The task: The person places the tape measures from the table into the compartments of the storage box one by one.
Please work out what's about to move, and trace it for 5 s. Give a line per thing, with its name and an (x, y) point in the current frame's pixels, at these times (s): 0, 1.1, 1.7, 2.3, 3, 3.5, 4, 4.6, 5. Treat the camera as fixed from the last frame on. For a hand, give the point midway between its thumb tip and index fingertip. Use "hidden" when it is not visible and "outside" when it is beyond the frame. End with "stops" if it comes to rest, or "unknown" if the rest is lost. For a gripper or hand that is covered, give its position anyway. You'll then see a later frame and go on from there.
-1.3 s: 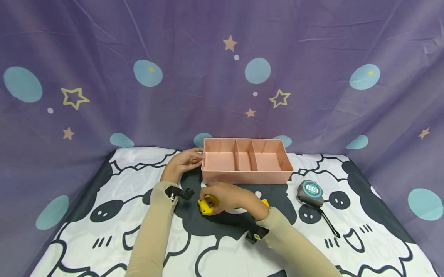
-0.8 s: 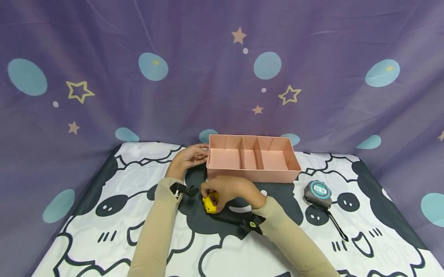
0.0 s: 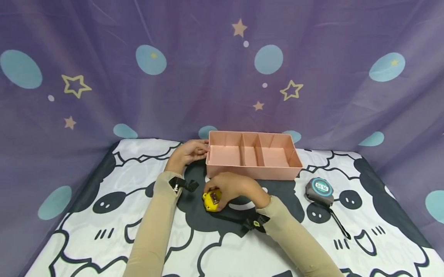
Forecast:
yellow tape measure with black strap: (212, 200) (212, 201) (212, 201) (211, 201) (212, 202) (215, 200) (219, 196) (228, 182) (235, 177)
right hand: (206, 202) (208, 204) (207, 205) (206, 205) (207, 205) (210, 203) (213, 199) (221, 187) (226, 180)

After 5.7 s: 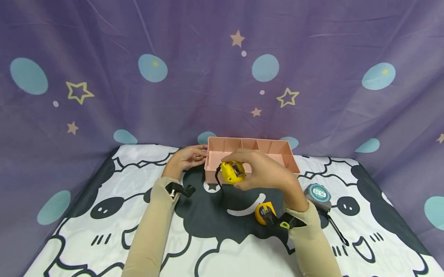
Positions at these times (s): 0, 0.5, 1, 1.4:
yellow tape measure with black strap: (232, 172) (235, 168) (245, 157) (253, 143)
right hand: (224, 174) (226, 171) (235, 160) (245, 146)

